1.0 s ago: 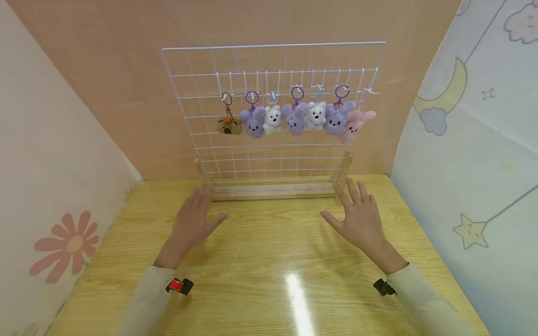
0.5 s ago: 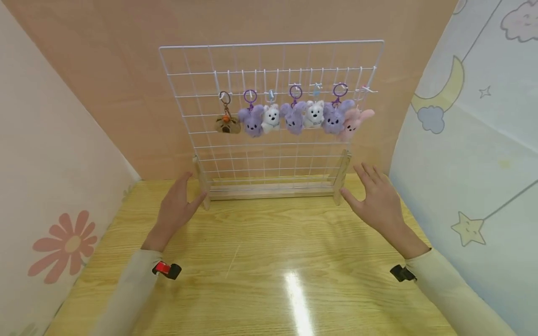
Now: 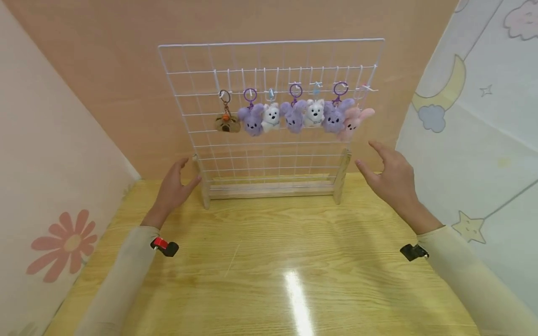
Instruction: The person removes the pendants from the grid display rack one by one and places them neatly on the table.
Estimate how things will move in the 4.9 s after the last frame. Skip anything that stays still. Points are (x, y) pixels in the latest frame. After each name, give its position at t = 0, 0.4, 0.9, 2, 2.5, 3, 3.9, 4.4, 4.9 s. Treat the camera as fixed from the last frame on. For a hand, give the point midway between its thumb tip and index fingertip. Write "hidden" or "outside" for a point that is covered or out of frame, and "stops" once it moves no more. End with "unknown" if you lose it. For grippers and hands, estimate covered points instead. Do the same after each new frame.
pink plush bunny keychain: (352, 123) (352, 123) (352, 123) (352, 122) (355, 123) (360, 128) (367, 147) (363, 172) (358, 191)
left hand: (194, 167) (196, 159) (201, 157) stops
right hand: (369, 150) (370, 127) (373, 102) (372, 88) (376, 85) (380, 87) (389, 111) (383, 142) (376, 168)

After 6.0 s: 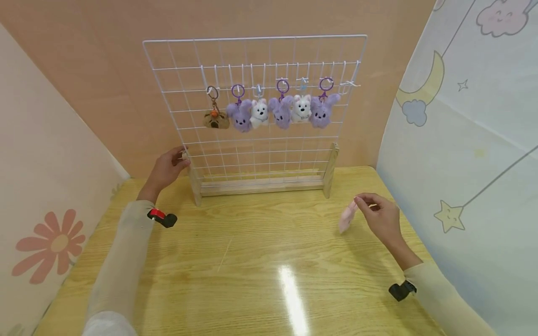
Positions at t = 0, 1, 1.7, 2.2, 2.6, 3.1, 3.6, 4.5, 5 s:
pink plush bunny keychain: (347, 217) (339, 218) (332, 219) stops
right hand: (363, 199) (348, 199) (336, 199) (329, 203) (327, 205) (330, 190) (338, 162) (342, 100) (340, 85)

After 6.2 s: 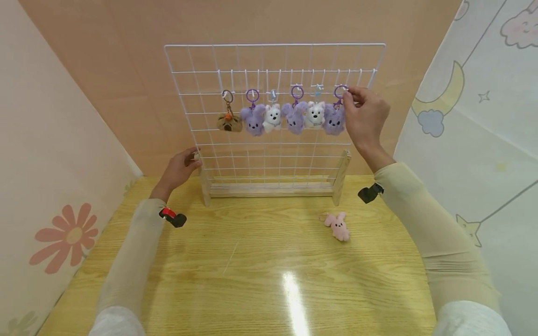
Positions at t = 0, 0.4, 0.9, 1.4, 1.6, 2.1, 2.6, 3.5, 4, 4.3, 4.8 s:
purple plush bunny keychain: (335, 119) (338, 120) (339, 124) (339, 133) (338, 139) (330, 160) (324, 179) (320, 210) (319, 224) (318, 228) (319, 239)
right hand: (353, 86) (358, 86) (361, 89) (360, 101) (358, 109) (348, 135) (340, 156) (335, 194) (334, 209) (332, 215) (332, 226)

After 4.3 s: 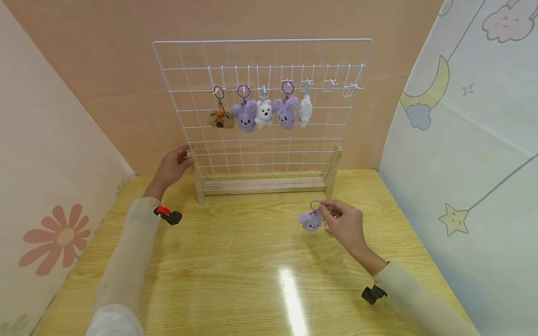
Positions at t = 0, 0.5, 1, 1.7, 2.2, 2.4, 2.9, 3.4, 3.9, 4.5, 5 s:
purple plush bunny keychain: (311, 221) (312, 232) (310, 229) (310, 225) stops
right hand: (324, 207) (325, 218) (323, 215) (319, 208) (318, 208) (317, 208) (317, 205) (318, 186) (322, 159) (322, 126) (316, 104)

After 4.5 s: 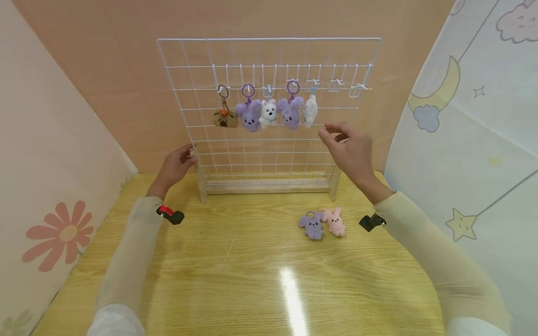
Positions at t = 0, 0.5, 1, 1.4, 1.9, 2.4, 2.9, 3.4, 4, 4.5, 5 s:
white plush bear keychain: (310, 110) (310, 110) (310, 110) (310, 110) (307, 111) (308, 109) (310, 109) (311, 111) (313, 122) (303, 146) (297, 172)
right hand: (327, 127) (322, 105) (320, 95) (316, 91) (316, 88) (317, 87) (321, 87) (324, 90) (324, 101) (315, 128) (307, 159)

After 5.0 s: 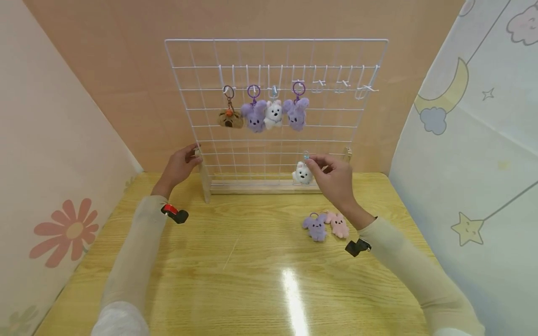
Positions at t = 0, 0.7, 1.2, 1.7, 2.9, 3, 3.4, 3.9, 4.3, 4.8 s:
white plush bear keychain: (302, 174) (298, 198) (295, 211) (296, 224) (296, 233) (297, 232) (295, 229) stops
right hand: (311, 161) (307, 189) (303, 203) (303, 216) (302, 223) (302, 222) (299, 218) (297, 217) (295, 215) (298, 205)

